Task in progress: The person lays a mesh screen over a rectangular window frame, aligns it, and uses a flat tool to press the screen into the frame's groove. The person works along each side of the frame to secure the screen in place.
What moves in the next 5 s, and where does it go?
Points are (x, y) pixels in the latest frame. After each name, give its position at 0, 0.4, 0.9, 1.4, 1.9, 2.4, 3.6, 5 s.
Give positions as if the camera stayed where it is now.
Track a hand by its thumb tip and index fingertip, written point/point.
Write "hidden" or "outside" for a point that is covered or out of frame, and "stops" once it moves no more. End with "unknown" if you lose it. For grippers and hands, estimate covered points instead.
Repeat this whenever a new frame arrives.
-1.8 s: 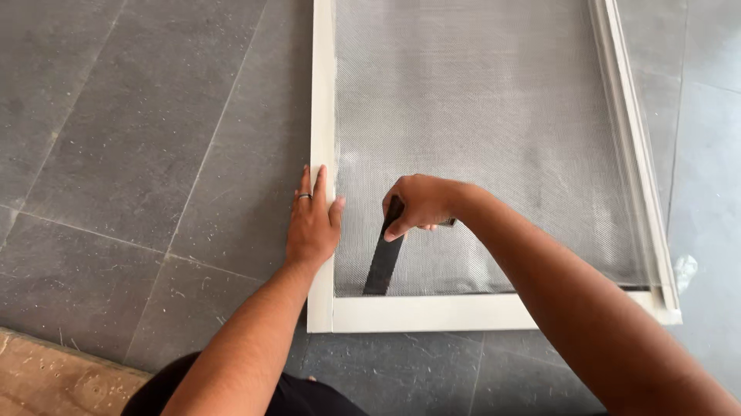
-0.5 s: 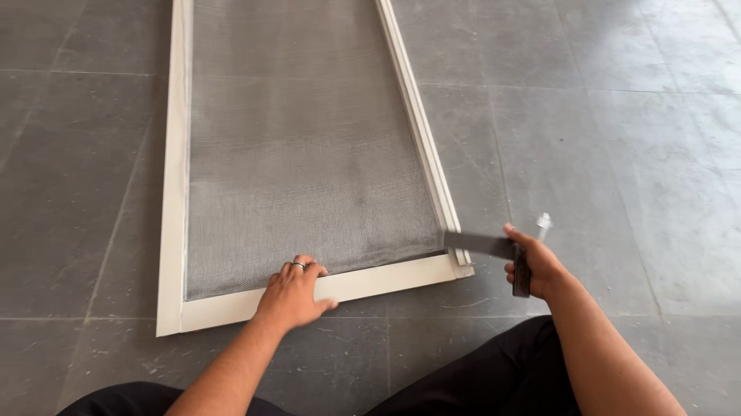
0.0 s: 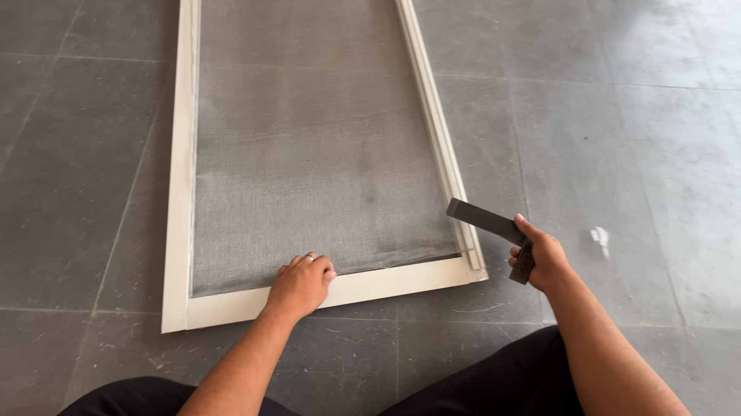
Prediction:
metal try square: (500, 226) (484, 238) (320, 215) (237, 243) (231, 244) (235, 247) (276, 216) (255, 190)
left hand: (335, 280)/(326, 274) (336, 321)/(328, 274) (238, 276)/(235, 255) (204, 288)/(197, 254) (189, 279)/(184, 248) (189, 277)/(185, 245) (203, 239)/(187, 209) (210, 180)/(204, 157)
right hand: (517, 217)/(514, 230) (495, 232)/(499, 237) (328, 205)/(332, 204) (221, 236)/(235, 228) (219, 234)/(233, 226) (221, 246)/(237, 232) (284, 210)/(293, 212) (268, 185)/(275, 185)

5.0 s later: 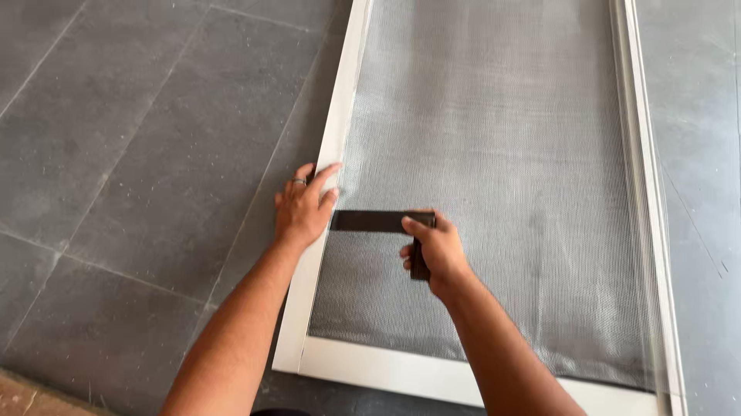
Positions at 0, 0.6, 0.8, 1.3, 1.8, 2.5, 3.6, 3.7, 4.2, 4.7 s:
metal try square: (388, 222) (379, 211) (383, 201) (381, 195) (481, 299) (450, 286) (443, 270) (422, 292) (399, 274) (381, 278)
left hand: (334, 193)/(333, 165) (325, 195)/(332, 171) (325, 196)/(333, 169) (318, 193)/(315, 160) (418, 402)/(413, 332) (416, 396)/(404, 340) (387, 316)/(380, 305) (382, 316)/(379, 308) (360, 305)/(361, 290) (301, 299)/(274, 280)
right hand: (405, 222)/(410, 221) (389, 207)/(394, 205) (399, 203)/(403, 200) (388, 197)/(391, 194) (480, 288)/(491, 278) (444, 278)/(457, 269) (429, 268)/(443, 261) (410, 282)/(427, 269) (393, 280)/(406, 266) (374, 272)/(385, 263)

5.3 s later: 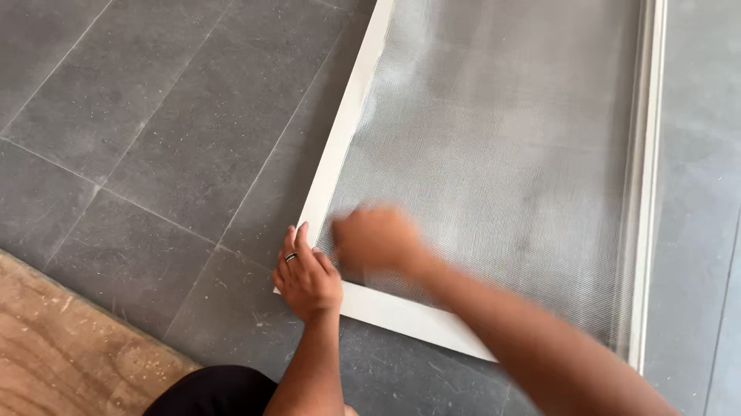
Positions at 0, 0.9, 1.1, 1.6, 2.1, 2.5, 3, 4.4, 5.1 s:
metal try square: (345, 245) (358, 206) (319, 222) (350, 213) (387, 220) (439, 255) (462, 275) (559, 292) (600, 288)
left hand: (313, 246)/(300, 222) (302, 238)/(293, 214) (303, 236)/(296, 213) (307, 226)/(301, 205) (305, 227)/(300, 205) (314, 223)/(304, 203) (474, 348)/(449, 275) (469, 344)/(450, 272) (471, 340)/(450, 272)
right hand: (354, 225)/(361, 215) (352, 200)/(364, 197) (324, 220)/(332, 203) (354, 212)/(365, 202) (383, 222)/(397, 211) (435, 251)/(450, 234) (464, 274)/(472, 251) (570, 303)/(569, 281) (604, 299)/(605, 287)

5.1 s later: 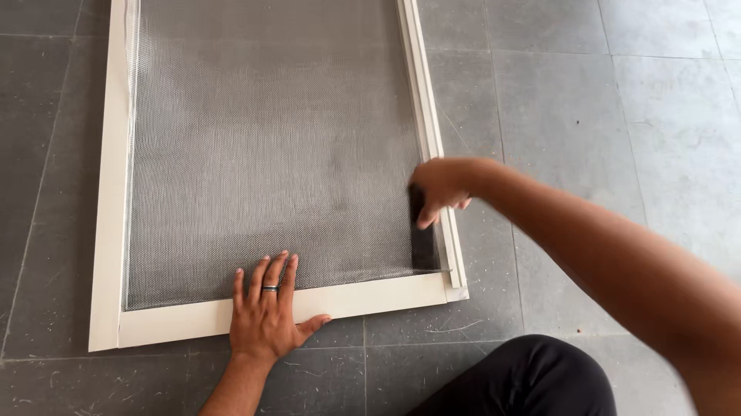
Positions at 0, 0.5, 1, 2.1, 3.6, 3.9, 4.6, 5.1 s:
metal try square: (420, 222) (443, 219) (407, 248) (538, 221) (424, 219) (417, 221) (432, 209) (502, 154)
left hand: (328, 319)/(291, 262) (423, 325)/(400, 268) (429, 315)/(403, 273) (430, 310)/(406, 265) (431, 317)/(404, 273) (431, 317)/(404, 274) (422, 314)/(394, 269) (417, 309)/(397, 267)
right hand: (423, 231)/(426, 219) (450, 218)/(458, 206) (424, 237)/(420, 220) (554, 217)/(551, 223) (419, 215)/(428, 201) (414, 219)/(421, 203) (431, 207)/(445, 194) (517, 151)/(517, 162)

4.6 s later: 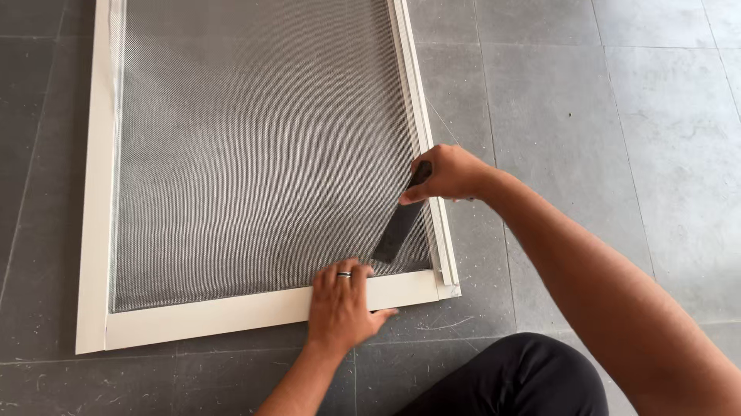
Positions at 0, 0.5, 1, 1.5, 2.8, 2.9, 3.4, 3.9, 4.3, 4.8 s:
metal try square: (408, 208) (477, 150) (505, 211) (509, 228) stops
white window frame with mesh screen: (264, 125) (264, 125) (264, 125) (267, 137) (232, 140) (221, 137) (224, 141) (215, 148) (222, 133) (197, 134)
left hand: (397, 315)/(368, 270) (391, 311)/(371, 268) (389, 311)/(371, 264) (384, 308)/(376, 265) (326, 316)/(322, 274) (326, 319)/(320, 273) (315, 316)/(304, 273) (299, 332)/(283, 280) (277, 319)/(260, 275) (270, 332)/(252, 280)
right hand: (404, 207)/(419, 193) (492, 148)/(493, 159) (481, 240)/(510, 209) (415, 299)/(406, 263) (361, 306)/(352, 270) (358, 308)/(349, 274) (349, 311)/(338, 268) (347, 309)/(341, 264) (296, 311)/(290, 270) (309, 309)/(300, 269)

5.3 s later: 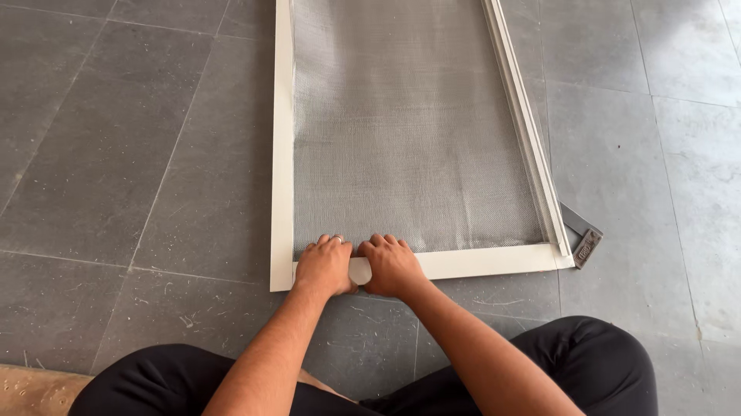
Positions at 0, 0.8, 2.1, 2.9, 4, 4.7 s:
metal try square: (579, 226) (579, 226) (579, 226) (635, 261) (461, 217) (453, 206)
white window frame with mesh screen: (401, 113) (417, 106) (408, 99) (404, 98) (480, 102) (429, 84)
left hand: (348, 290)/(342, 255) (316, 284)/(317, 260) (305, 249)/(273, 206) (298, 246)/(261, 224) (380, 174)/(404, 166) (366, 191)/(390, 176)
right hand: (364, 287)/(362, 254) (347, 289)/(339, 257) (567, 219)/(597, 215) (637, 274)/(636, 285) (409, 254)/(455, 228) (425, 257)/(447, 222)

